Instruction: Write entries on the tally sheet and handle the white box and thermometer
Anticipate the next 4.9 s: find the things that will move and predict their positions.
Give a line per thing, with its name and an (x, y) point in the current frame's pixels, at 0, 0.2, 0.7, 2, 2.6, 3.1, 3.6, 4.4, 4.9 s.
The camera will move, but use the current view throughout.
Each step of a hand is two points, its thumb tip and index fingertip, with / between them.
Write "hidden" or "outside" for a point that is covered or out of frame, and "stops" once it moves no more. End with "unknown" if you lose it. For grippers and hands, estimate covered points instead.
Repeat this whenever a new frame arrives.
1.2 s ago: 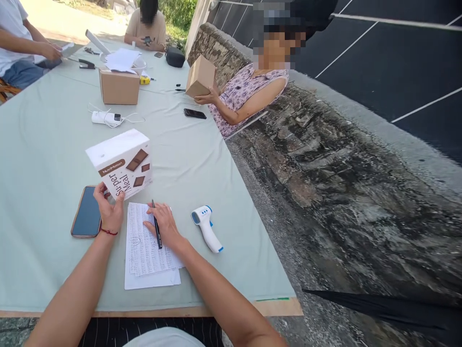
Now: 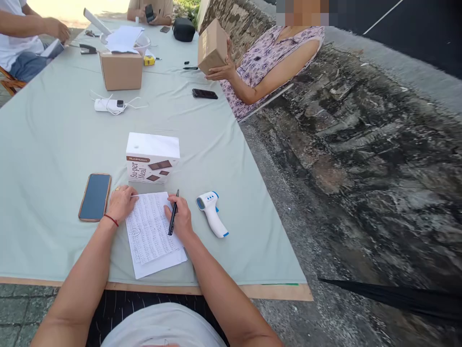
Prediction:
black pen: (173, 213) (180, 211) (177, 216) (188, 196) (185, 198) (186, 204) (188, 197) (183, 197) (183, 197)
paper tally sheets: (154, 233) (153, 221) (152, 222) (147, 229) stops
left hand: (137, 196)/(136, 197) (138, 190)/(138, 186) (162, 206)/(158, 189) (165, 213)/(161, 193) (162, 215)/(160, 196) (163, 228)/(160, 197) stops
right hand: (168, 206)/(166, 201) (172, 205)/(171, 199) (171, 205)/(165, 205) (170, 191)/(171, 193) (168, 189)/(170, 192) (168, 195)/(169, 195) (168, 192)/(168, 195) (165, 194)/(165, 197) (164, 194)/(165, 197)

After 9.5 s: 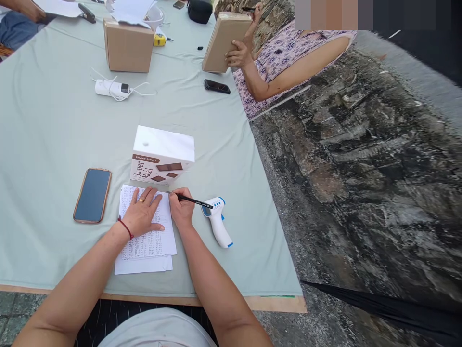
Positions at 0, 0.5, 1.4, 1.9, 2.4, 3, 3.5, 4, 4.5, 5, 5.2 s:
white Super Meal box: (162, 156) (162, 156) (154, 163) (156, 161) (158, 162) (162, 164) (160, 166) (106, 176) (105, 165) (135, 149) (143, 157)
white and blue infrared thermometer: (218, 221) (218, 221) (218, 221) (218, 221) (218, 221) (218, 221) (218, 221) (218, 221) (214, 204) (201, 189) (182, 186)
black pen: (193, 200) (182, 200) (187, 201) hidden hidden (187, 199) (188, 207) (191, 201) (194, 202) stops
left hand: (163, 228)/(162, 197) (135, 184)/(133, 180) (143, 181)/(132, 173) (137, 178)/(131, 172) (138, 186)/(132, 175) (145, 187)/(132, 162) unknown
right hand: (173, 194)/(173, 196) (186, 195)/(184, 182) (170, 193)/(176, 174) (172, 191)/(176, 175) (170, 190)/(176, 176) (168, 195)/(176, 178) (171, 196)/(181, 177) (177, 194)/(179, 180) (202, 200)/(215, 190) (193, 196)/(195, 190) (174, 192)/(169, 192)

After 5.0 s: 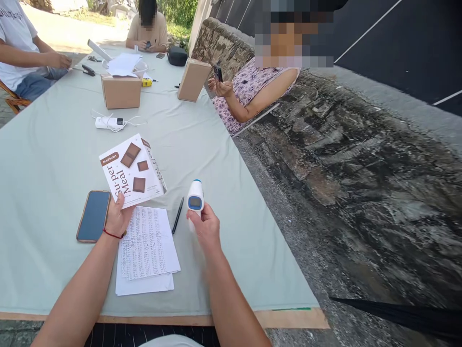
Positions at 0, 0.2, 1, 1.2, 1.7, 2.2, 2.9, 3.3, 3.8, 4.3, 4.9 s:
white Super Meal box: (133, 172) (141, 177) (145, 178) (145, 177) (145, 178) (149, 179) (148, 179) (147, 175) stops
white and blue infrared thermometer: (194, 202) (174, 200) (158, 209) (158, 209) (158, 209) (182, 211) (209, 212) (217, 218) stops
black pen: (178, 215) (178, 215) (178, 215) (178, 215) (178, 215) (178, 215) (178, 215) (178, 215) (194, 211) (195, 204) (186, 208)
left hand: (122, 190)/(127, 178) (134, 195)/(119, 179) (139, 194)/(125, 179) (139, 194)/(125, 179) (140, 194)/(125, 179) (139, 197)/(125, 178) (132, 197)/(125, 192) (155, 213)/(157, 211) (156, 220)/(159, 214) stops
right hand: (189, 210)/(191, 205) (169, 207)/(165, 207) (155, 212)/(151, 216) (154, 212)/(151, 214) (155, 212)/(150, 214) (177, 212)/(175, 218) (206, 219)/(213, 213) (179, 210)/(187, 199) (185, 204)/(185, 200) (169, 209)/(167, 208) (167, 211)/(164, 210)

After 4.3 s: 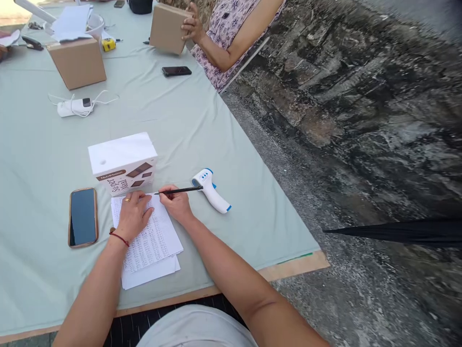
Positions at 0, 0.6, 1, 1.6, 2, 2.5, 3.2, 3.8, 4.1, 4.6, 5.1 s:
white and blue infrared thermometer: (211, 190) (211, 190) (211, 190) (211, 190) (211, 190) (211, 190) (211, 190) (211, 190) (211, 190) (211, 190) (179, 186)
black pen: (180, 190) (174, 194) (174, 194) (176, 194) (176, 194) (177, 194) (178, 193) (184, 196) (177, 198) (172, 202) (172, 202)
left hand: (149, 206)/(151, 198) (150, 207)/(152, 199) (150, 208)/(153, 199) (150, 208)/(152, 199) (150, 208)/(152, 199) (150, 208)/(152, 199) (151, 208)/(152, 199) (148, 204)/(149, 203) (126, 192)/(104, 185) (130, 187)/(108, 172) (123, 183)/(121, 175)
right hand: (160, 195)/(158, 194) (158, 197)/(156, 196) (159, 197)/(157, 197) (160, 197)/(157, 197) (160, 197)/(158, 197) (161, 197)/(159, 197) (161, 195)/(159, 195) (166, 192)/(162, 191) (176, 191)/(166, 180) (184, 189)/(177, 179) (177, 192)/(176, 195)

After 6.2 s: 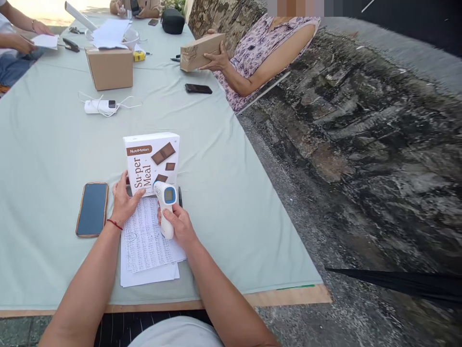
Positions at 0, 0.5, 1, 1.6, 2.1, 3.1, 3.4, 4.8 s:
white and blue infrared thermometer: (167, 205) (193, 208) (206, 191) (210, 199) stops
black pen: (180, 197) (180, 197) (180, 197) (180, 201) (192, 209) (187, 208) stops
right hand: (162, 209)/(160, 210) (185, 213)/(184, 216) (199, 198)/(209, 191) (178, 202)/(178, 194) (179, 198)/(175, 196) (170, 204)/(167, 204) stops

